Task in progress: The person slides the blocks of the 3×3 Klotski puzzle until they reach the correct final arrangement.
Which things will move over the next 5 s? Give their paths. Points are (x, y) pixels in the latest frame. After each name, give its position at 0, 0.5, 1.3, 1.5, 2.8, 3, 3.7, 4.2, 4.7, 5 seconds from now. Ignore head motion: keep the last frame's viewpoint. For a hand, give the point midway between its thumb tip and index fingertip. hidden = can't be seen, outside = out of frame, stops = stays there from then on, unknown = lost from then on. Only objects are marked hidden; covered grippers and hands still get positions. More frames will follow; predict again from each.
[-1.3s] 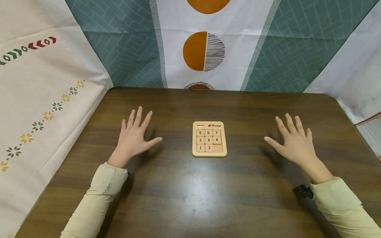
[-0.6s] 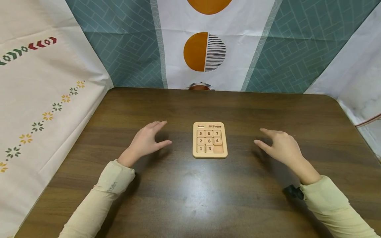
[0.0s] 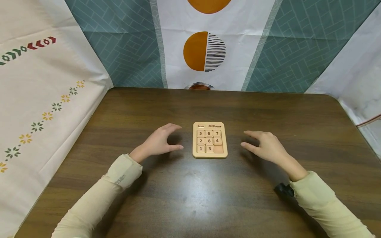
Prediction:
left hand: (181, 138) (188, 139) (195, 143) stops
right hand: (242, 138) (235, 140) (225, 142) (221, 145) (212, 160) (215, 161) unknown

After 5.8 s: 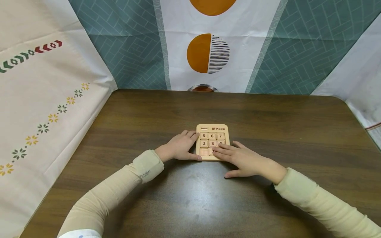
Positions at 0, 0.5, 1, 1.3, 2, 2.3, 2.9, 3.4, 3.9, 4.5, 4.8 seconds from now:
wooden tile number 2: (204, 143) (204, 143) (204, 144) (204, 146) (204, 152) stops
wooden tile number 8: (213, 143) (213, 143) (213, 143) (213, 143) (213, 143) (213, 143) (213, 143) (212, 143) (209, 143) (205, 143) (204, 143)
right hand: (217, 165) (210, 159) (203, 156) (204, 160) (205, 167) (206, 165) (215, 155) (214, 156) (211, 156) (207, 156) unknown

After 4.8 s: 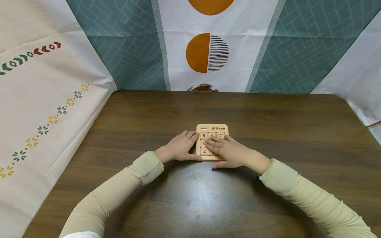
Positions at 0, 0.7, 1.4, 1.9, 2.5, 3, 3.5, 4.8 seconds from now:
wooden tile number 1: (213, 153) (213, 151) (213, 149) (212, 146) (212, 143) stops

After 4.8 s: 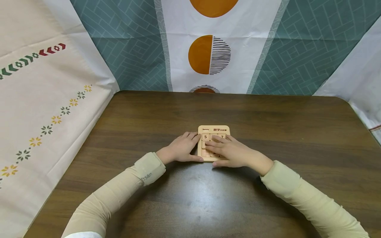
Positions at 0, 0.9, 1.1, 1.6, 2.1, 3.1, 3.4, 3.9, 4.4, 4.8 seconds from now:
wooden tile number 5: (205, 137) (205, 137) (205, 137) (205, 137) (206, 138) (206, 144) stops
right hand: (207, 156) (205, 163) (205, 164) (205, 160) (204, 149) (205, 157) (206, 155) (212, 146) (209, 146) (205, 146)

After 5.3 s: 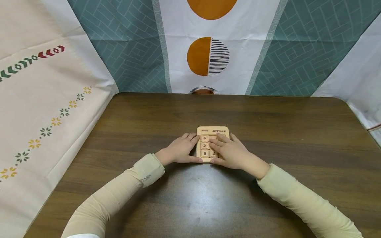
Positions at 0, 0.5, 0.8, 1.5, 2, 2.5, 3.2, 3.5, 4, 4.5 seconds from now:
wooden tile number 2: (213, 154) (213, 154) (213, 154) (213, 154) (213, 154) (214, 153) (213, 147) stops

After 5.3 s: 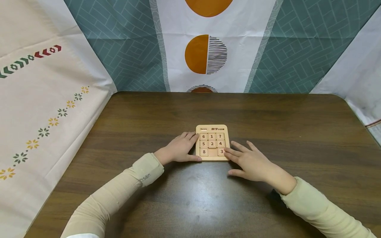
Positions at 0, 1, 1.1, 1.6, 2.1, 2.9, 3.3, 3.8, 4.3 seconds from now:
wooden tile number 8: (204, 151) (204, 151) (204, 151) (204, 152) (204, 152) (212, 153) (212, 153) hidden hidden
right hand: (224, 164) (224, 163) (223, 163) (203, 163) (203, 163) (212, 162) (206, 154) unknown

